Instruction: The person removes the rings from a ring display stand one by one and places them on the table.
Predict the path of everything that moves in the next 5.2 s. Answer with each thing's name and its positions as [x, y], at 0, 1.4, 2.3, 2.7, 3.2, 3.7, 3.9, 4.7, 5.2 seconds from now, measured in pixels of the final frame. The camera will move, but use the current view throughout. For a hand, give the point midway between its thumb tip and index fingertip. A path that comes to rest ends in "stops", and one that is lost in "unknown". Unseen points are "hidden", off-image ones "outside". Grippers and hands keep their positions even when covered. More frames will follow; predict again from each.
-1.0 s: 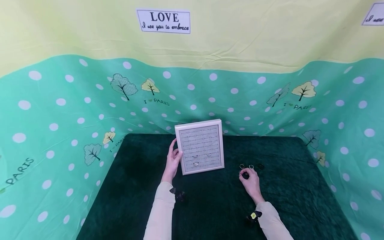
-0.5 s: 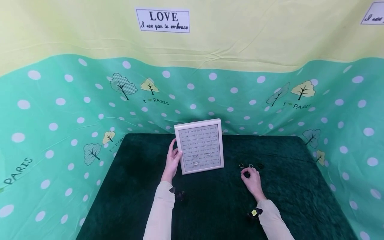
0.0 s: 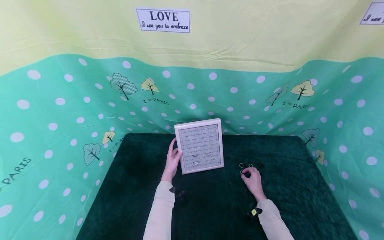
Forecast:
dark metal ring: [194, 155] [194, 155] [194, 155] [195, 156] [195, 156] [195, 157] [195, 158] [204, 162] [212, 164]
right hand: [241, 175] [212, 167] [194, 158] [192, 160] [192, 160] [193, 160] [194, 162] [201, 164] [210, 165]

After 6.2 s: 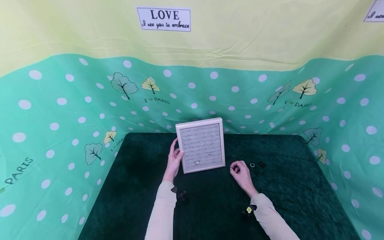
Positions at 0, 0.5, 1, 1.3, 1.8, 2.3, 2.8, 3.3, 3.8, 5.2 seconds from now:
dark metal ring: [230, 167] [241, 169] [250, 171] [252, 172] stops
right hand: [230, 170] [241, 171] [250, 173] [252, 173] [253, 174] [254, 173] [244, 168] [229, 165] [218, 161] [208, 155]

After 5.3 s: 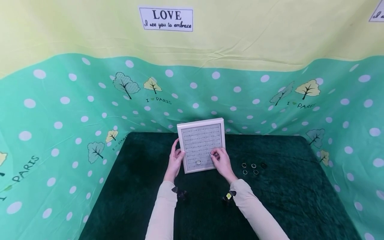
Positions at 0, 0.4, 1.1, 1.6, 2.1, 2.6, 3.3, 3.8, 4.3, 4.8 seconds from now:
thin silver ring: [211, 154] [212, 156] [222, 160] [229, 164] [238, 166] [249, 170] [261, 173] [264, 173] stops
right hand: [210, 156] [211, 159] [220, 162] [228, 166] [237, 169] [249, 172] [262, 174] [265, 175] [266, 175] [257, 176]

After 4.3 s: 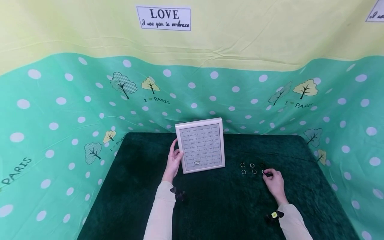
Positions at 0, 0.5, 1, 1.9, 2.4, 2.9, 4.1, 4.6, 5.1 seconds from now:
ring with pale stone: [197, 162] [197, 162] [197, 162] [197, 162] [197, 162] [197, 162] [197, 163] [198, 165] [204, 167]
right hand: [264, 175] [256, 176] [241, 176] [218, 173] [211, 169] [201, 166] [195, 167] [198, 168] [203, 170]

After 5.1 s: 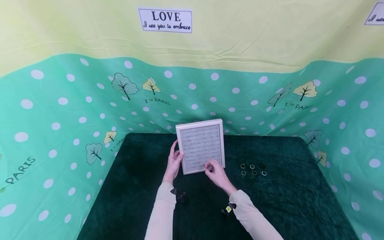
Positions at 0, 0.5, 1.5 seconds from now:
ring with pale stone: [205, 167] [213, 171] [242, 175]
right hand: [203, 171] [212, 174] [242, 177]

